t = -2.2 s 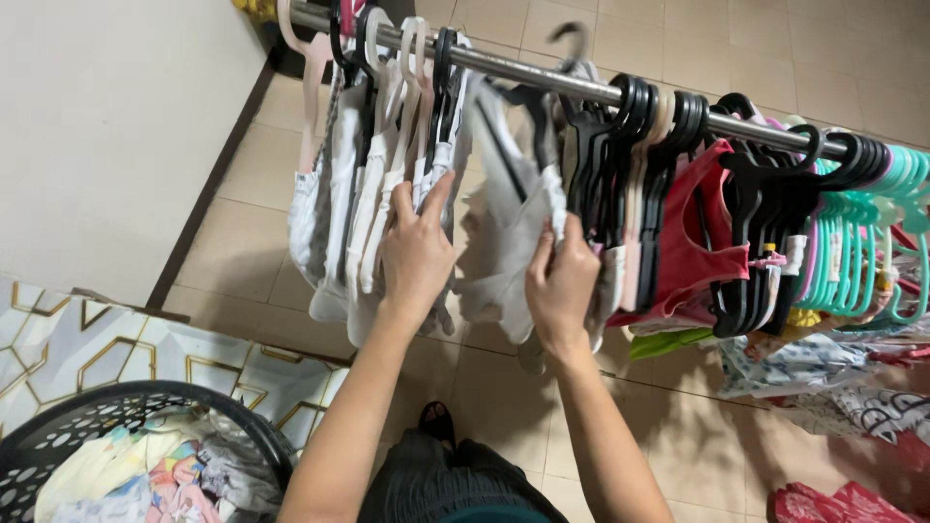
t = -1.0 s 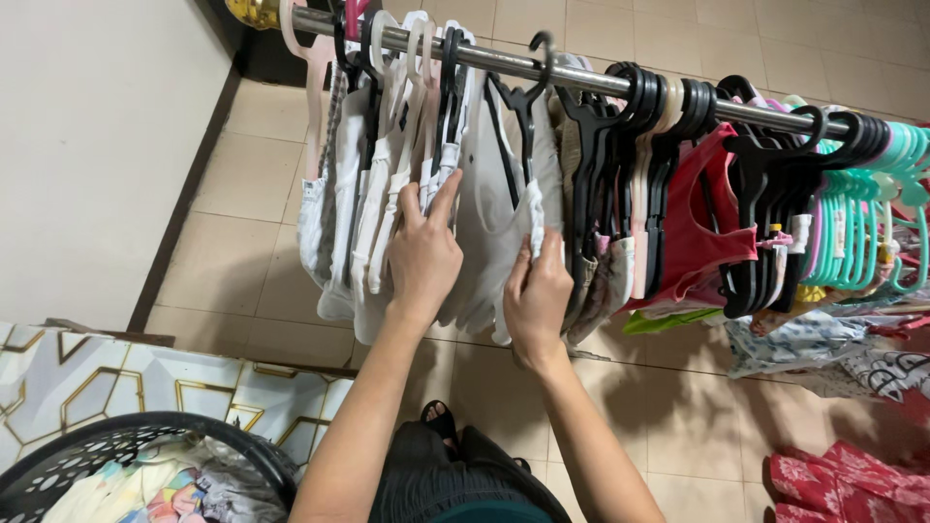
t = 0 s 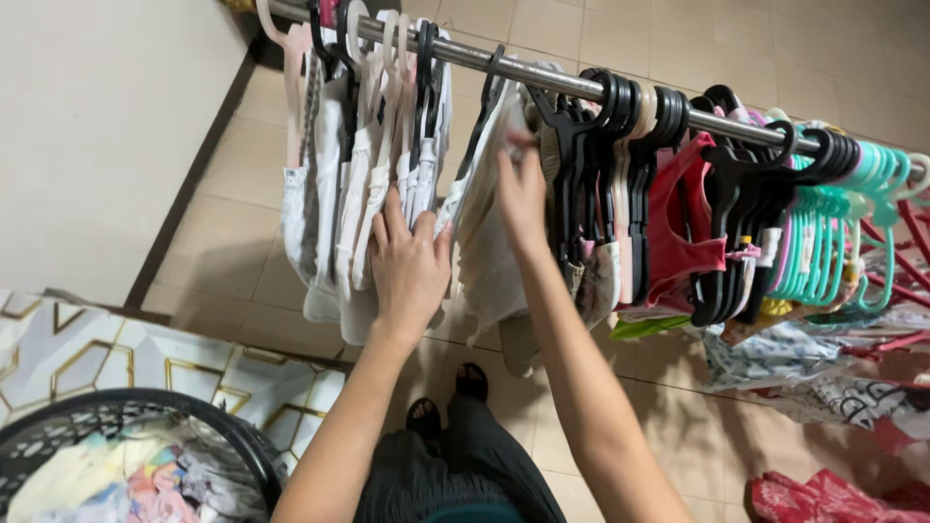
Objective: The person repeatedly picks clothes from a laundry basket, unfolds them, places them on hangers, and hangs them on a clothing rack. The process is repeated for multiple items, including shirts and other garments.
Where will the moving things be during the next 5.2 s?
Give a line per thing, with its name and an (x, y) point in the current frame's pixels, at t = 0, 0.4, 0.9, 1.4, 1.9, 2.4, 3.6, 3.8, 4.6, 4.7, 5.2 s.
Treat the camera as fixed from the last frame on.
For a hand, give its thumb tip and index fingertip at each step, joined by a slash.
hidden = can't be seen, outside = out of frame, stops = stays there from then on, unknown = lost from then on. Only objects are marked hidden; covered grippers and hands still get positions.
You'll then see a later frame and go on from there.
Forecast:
white top on black hanger: (482, 218) (484, 204) (479, 185) (472, 186) (521, 240) stops
bunch of pink and pale blue printed clothes: (157, 491) (157, 491) (157, 491) (157, 491) (157, 491) (157, 491) outside outside outside outside outside
left hand: (447, 226)/(430, 225) (455, 240)/(436, 197) (459, 200)/(448, 145) (455, 218)/(433, 169) (444, 272)/(421, 225) (320, 387)/(296, 363) (215, 507)/(211, 468) outside/(126, 511) outside outside (177, 521)/(123, 489)
right hand: (504, 152)/(509, 136) (487, 48)/(491, 41) (485, 60)/(489, 43) (491, 118)/(499, 91) (486, 251)/(503, 218) (371, 382)/(347, 375) (243, 479)/(229, 465) (254, 463)/(244, 449) (290, 431)/(289, 434) (281, 425)/(271, 433) (151, 518)/(111, 507)

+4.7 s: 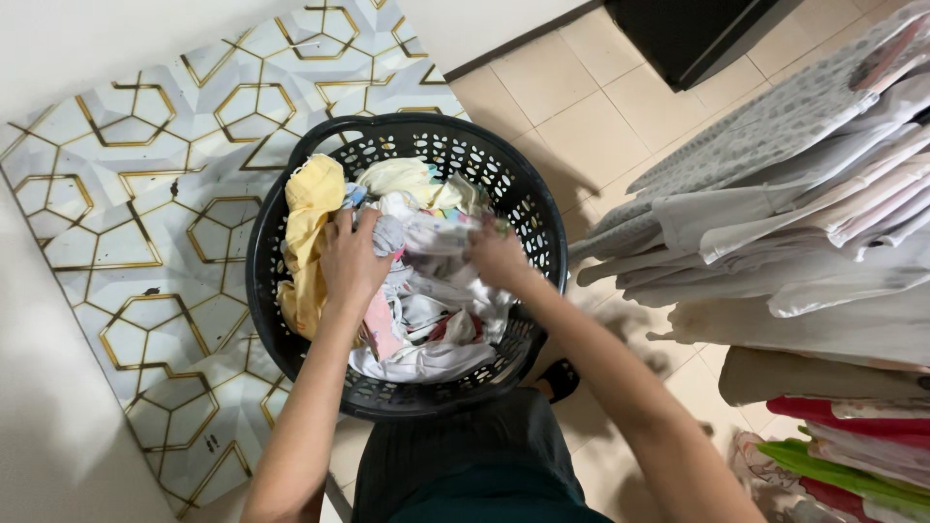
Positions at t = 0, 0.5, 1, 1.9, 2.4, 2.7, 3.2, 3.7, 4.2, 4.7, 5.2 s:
white ribbed garment: (443, 283) (475, 261) (487, 216) (622, 338) (648, 414) (706, 449) outside outside outside outside outside
bunch of pink and pale blue printed clothes: (381, 269) (393, 285) (401, 294) stops
left hand: (394, 254)/(377, 218) (416, 264)/(409, 209) (441, 261)/(431, 218) (532, 321)/(562, 306) (679, 378)/(675, 345) (711, 429)/(709, 386) (745, 445)/(713, 461) (779, 493)/(770, 504) outside/(733, 515) (758, 502)/(755, 517) (722, 466)/(681, 479)
right hand: (482, 262)/(467, 261) (472, 250)/(457, 217) (538, 157)/(535, 110) (741, 327)/(715, 294) (617, 468)/(686, 413) (748, 461)/(727, 428) outside/(834, 501) outside/(717, 500) outside outside/(736, 517) outside/(733, 504)

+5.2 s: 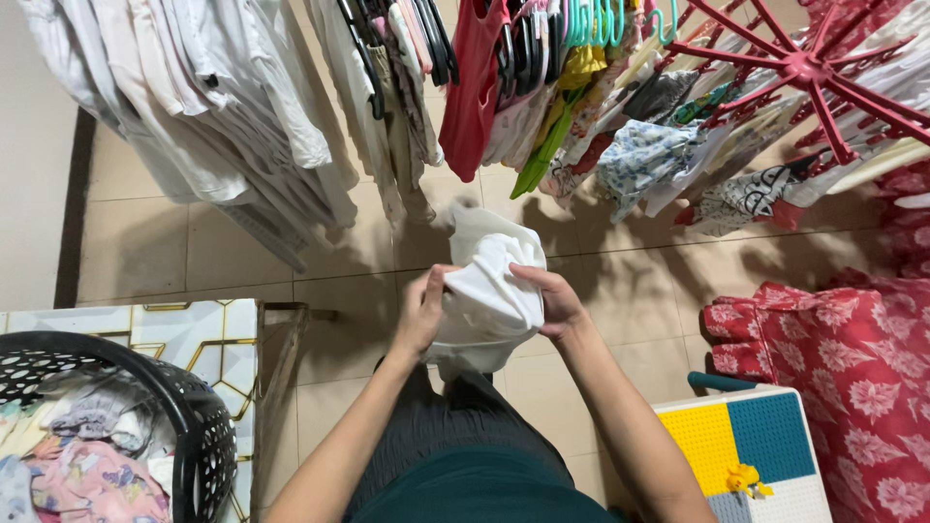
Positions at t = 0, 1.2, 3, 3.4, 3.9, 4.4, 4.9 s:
white ribbed garment: (487, 288) (473, 268) (507, 260) (536, 306) (526, 295) (506, 278) (507, 249)
left hand: (437, 261)/(453, 293) (358, 211)/(361, 217) (586, 282)/(575, 244) (512, 294)/(519, 300) (514, 276)/(524, 276) (415, 192)/(435, 203) (443, 238)/(430, 211)
right hand: (517, 267)/(491, 262) (611, 252)/(582, 237) (565, 283)/(531, 261) (577, 260)/(546, 247) (588, 267)/(556, 249) (599, 308)/(583, 305) (619, 268)/(570, 256)

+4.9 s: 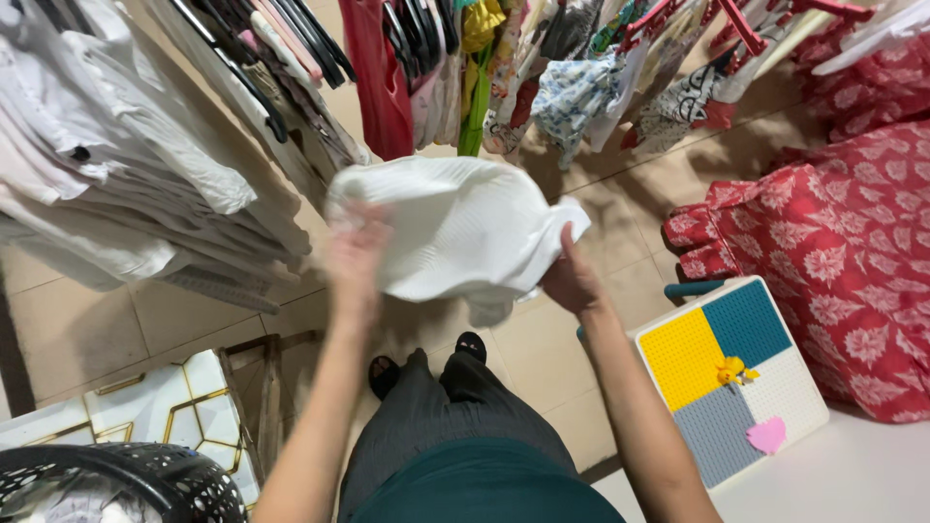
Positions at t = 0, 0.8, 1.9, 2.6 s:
white ribbed garment: (458, 232) (440, 286) (501, 262) (460, 276)
left hand: (387, 237)/(368, 212) (434, 178)/(448, 174) (491, 228)/(492, 197) (487, 198)/(473, 161)
right hand: (572, 225)/(525, 223) (494, 327)/(479, 313) (538, 331)/(516, 290) (520, 228)/(463, 234)

